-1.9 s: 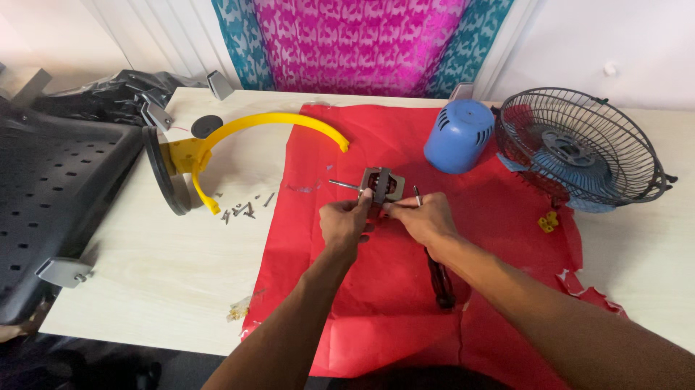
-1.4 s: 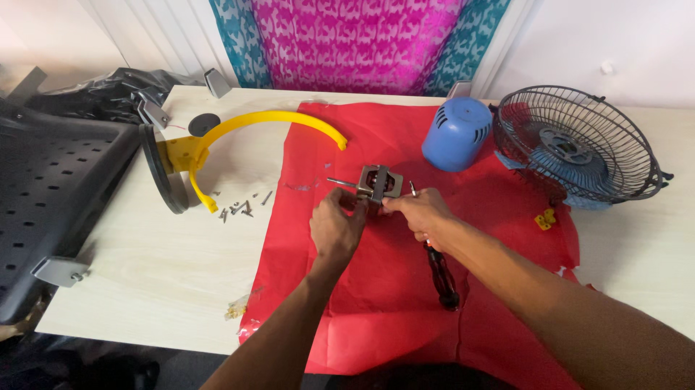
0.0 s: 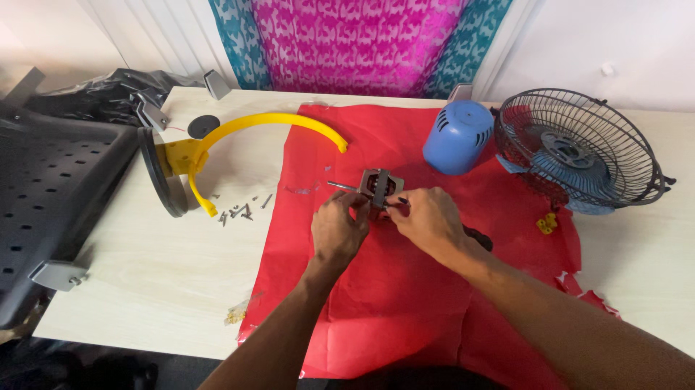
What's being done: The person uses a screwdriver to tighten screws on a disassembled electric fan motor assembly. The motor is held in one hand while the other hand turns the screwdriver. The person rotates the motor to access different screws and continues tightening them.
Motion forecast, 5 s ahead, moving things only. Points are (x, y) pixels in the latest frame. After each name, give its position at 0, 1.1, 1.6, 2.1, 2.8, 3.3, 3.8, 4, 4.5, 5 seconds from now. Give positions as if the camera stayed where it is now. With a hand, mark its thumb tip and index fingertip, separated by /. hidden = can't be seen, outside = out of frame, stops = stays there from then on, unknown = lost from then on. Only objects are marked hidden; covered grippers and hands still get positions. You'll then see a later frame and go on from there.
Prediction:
dark-handled screwdriver: (460, 231) (445, 238) (435, 195) stops
right hand: (386, 206)/(386, 196) (433, 173)/(436, 169) (398, 199)/(398, 206) (387, 202)/(385, 206) (390, 203)/(387, 213) (391, 204)/(390, 207) (390, 204)/(390, 209) (389, 200)/(389, 210) (391, 205)/(389, 207) (390, 209)/(388, 213)

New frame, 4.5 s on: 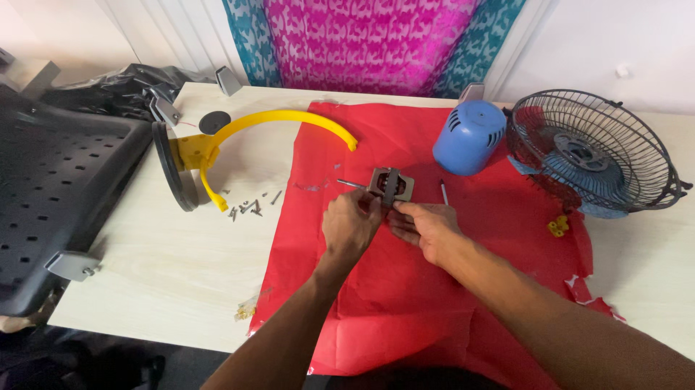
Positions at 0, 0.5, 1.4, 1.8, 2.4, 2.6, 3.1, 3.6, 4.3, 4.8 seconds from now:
long metal bolt: hidden hidden hidden hidden hidden hidden hidden (383, 204) (335, 217) (310, 214)
left hand: (376, 201)/(371, 201) (374, 203)/(373, 198) (378, 196)/(370, 205) (376, 202)/(373, 203) (376, 199)/(371, 205) (377, 200)/(371, 204) (373, 198)/(369, 202) (365, 201)/(365, 200) (328, 216)/(332, 212) (304, 211)/(303, 208)
right hand: (399, 204)/(397, 207) (398, 208)/(396, 212) (396, 205)/(395, 213) (401, 203)/(399, 208) (400, 208)/(398, 211) (402, 206)/(397, 211) (404, 205)/(401, 208) (422, 198)/(419, 209) (347, 217)/(347, 227) (333, 227)/(337, 235)

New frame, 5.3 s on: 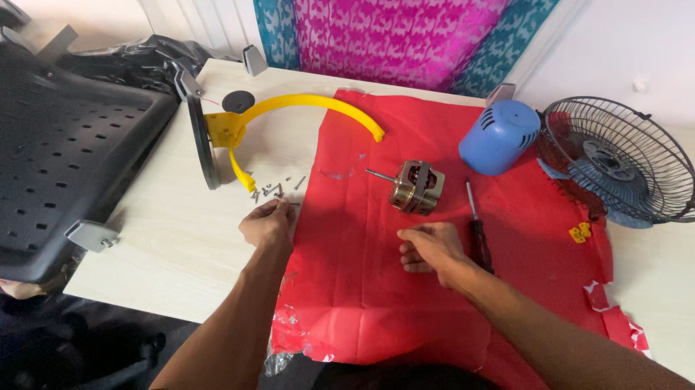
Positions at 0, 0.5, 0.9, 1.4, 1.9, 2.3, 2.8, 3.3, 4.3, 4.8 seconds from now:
dark-handled screwdriver: (477, 233) (477, 233) (477, 233) (477, 233) (477, 233) (477, 233) (477, 233) (498, 231) (550, 236) (539, 232)
left hand: (285, 199)/(281, 201) (281, 206)/(277, 206) (289, 203)/(285, 202) (382, 202)/(372, 187) (397, 196)/(401, 191) (408, 184)/(403, 189) (404, 185)/(405, 181) (391, 187)/(386, 185) (409, 196)/(393, 174) (407, 197)/(400, 178)
right hand: (402, 233)/(407, 236) (416, 230)/(419, 234) (424, 230)/(428, 236) (426, 217)/(424, 210) (428, 206)/(421, 206) (440, 196)/(431, 194) (439, 202)/(434, 188) (464, 221)/(473, 196) (456, 207)/(460, 199) (445, 208)/(439, 213)

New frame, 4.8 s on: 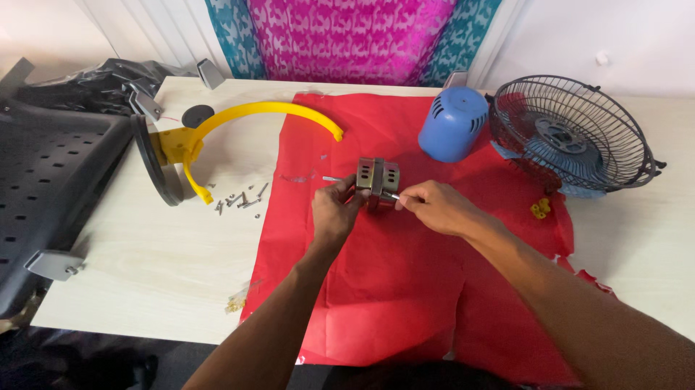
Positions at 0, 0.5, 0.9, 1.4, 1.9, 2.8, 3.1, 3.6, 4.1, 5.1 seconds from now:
dark-handled screwdriver: (440, 212) (443, 208) (440, 207) (437, 203) (438, 197) (438, 197) (439, 197) (450, 192) (468, 195) (467, 198)
right hand: (400, 199)/(397, 205) (402, 202)/(402, 209) (399, 200)/(399, 209) (399, 198)/(401, 210) (401, 198)/(404, 212) (400, 196)/(408, 214) (399, 196)/(404, 213) (398, 199)/(401, 205) stops

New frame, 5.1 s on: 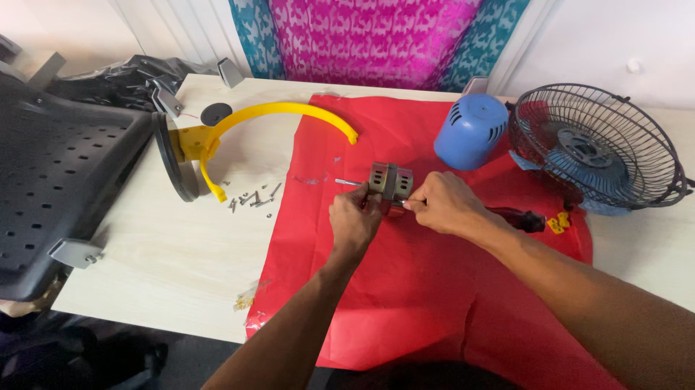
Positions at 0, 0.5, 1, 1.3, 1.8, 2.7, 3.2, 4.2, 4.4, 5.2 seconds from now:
dark-handled screwdriver: (483, 216) (483, 220) (465, 236) (462, 224) (474, 216) (459, 246) (454, 250) (468, 223) stops
left hand: (377, 194)/(369, 184) (377, 196)/(366, 182) (375, 201)/(366, 178) (375, 198)/(365, 180) (377, 195)/(366, 182) (395, 202)/(393, 213) (390, 202)/(390, 207) (380, 198)/(370, 172) stops
right hand: (411, 205)/(418, 212) (408, 206)/(415, 212) (408, 203)/(407, 216) (407, 203)/(408, 214) (407, 205)/(416, 212) (399, 216)/(406, 228) (395, 221)/(391, 223) (423, 207)/(417, 216) stops

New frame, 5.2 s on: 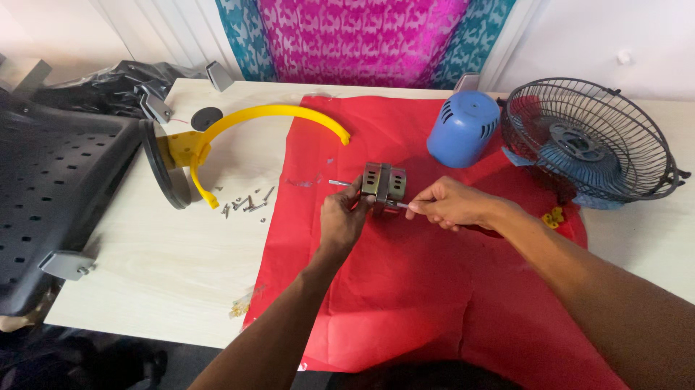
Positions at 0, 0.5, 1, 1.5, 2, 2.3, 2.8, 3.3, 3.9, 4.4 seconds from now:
dark-handled screwdriver: (459, 222) (460, 221) (457, 215) (475, 212) (454, 237) (444, 241) (466, 226) (458, 231) (473, 249) (470, 247)
left hand: (371, 197)/(361, 173) (370, 198)/(362, 175) (369, 197)/(360, 179) (369, 195)/(361, 175) (364, 198)/(357, 178) (373, 200)/(361, 179) (372, 198)/(356, 176) (375, 198)/(363, 202) (390, 228)/(386, 146) (377, 227)/(391, 175)
right hand: (411, 207)/(410, 221) (410, 205)/(409, 221) (405, 209)/(407, 212) (412, 206)/(417, 213) (398, 204)/(394, 225) (389, 203)/(391, 217) (414, 202)/(413, 217) (405, 207)/(405, 221) (425, 192)/(417, 215) (431, 191)/(421, 212)

